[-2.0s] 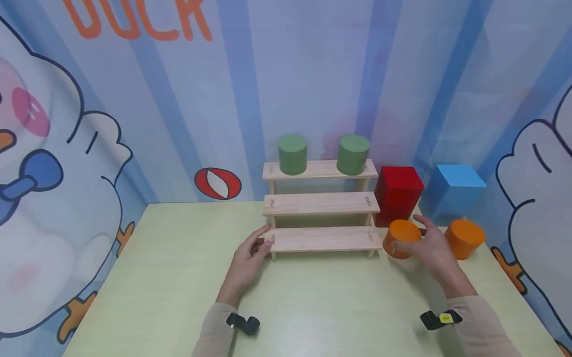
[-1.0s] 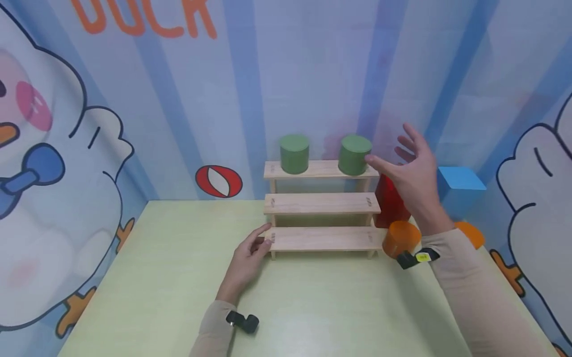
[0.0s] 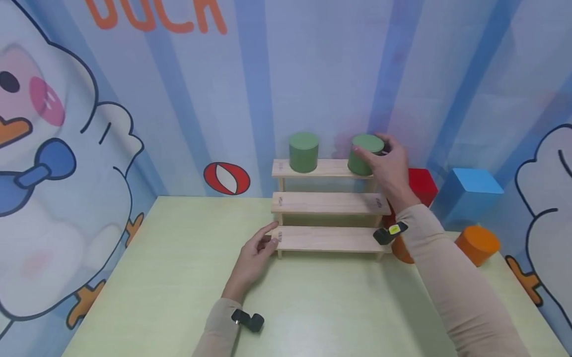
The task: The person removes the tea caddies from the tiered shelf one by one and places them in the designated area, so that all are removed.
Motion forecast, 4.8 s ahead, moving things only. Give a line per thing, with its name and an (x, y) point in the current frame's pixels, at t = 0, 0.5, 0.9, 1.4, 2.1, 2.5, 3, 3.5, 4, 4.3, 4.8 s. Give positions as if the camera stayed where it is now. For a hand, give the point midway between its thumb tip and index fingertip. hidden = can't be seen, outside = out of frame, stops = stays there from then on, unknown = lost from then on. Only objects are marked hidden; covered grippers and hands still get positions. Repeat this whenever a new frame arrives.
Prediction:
green cylindrical tea caddy: (365, 155) (364, 155) (364, 154) (364, 155) (365, 155) (365, 155) (379, 141) (409, 129) (441, 123) (470, 128) (515, 155)
right hand: (358, 142) (358, 142) (357, 142) (358, 142) (358, 143) (358, 143) (371, 130) (399, 117) (429, 112) (457, 118) (506, 142)

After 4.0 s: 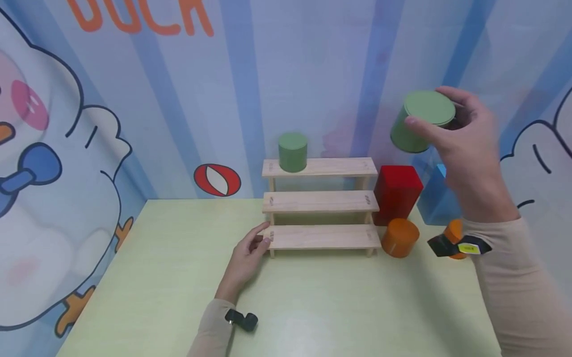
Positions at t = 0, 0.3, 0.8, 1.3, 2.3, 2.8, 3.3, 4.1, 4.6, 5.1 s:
green cylindrical tea caddy: (422, 121) (449, 126) (491, 151) (506, 198) (497, 257) (485, 272) (484, 277) stops
right hand: (411, 111) (437, 117) (483, 138) (498, 180) (487, 238) (478, 251) (476, 257) (477, 259) (481, 259) (484, 213)

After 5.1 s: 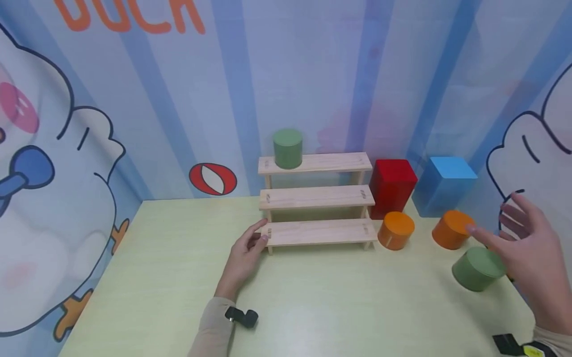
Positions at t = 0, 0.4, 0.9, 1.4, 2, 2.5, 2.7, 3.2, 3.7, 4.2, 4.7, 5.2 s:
right hand: (477, 204) (436, 160) (362, 129) (320, 125) (292, 131) (285, 138) stops

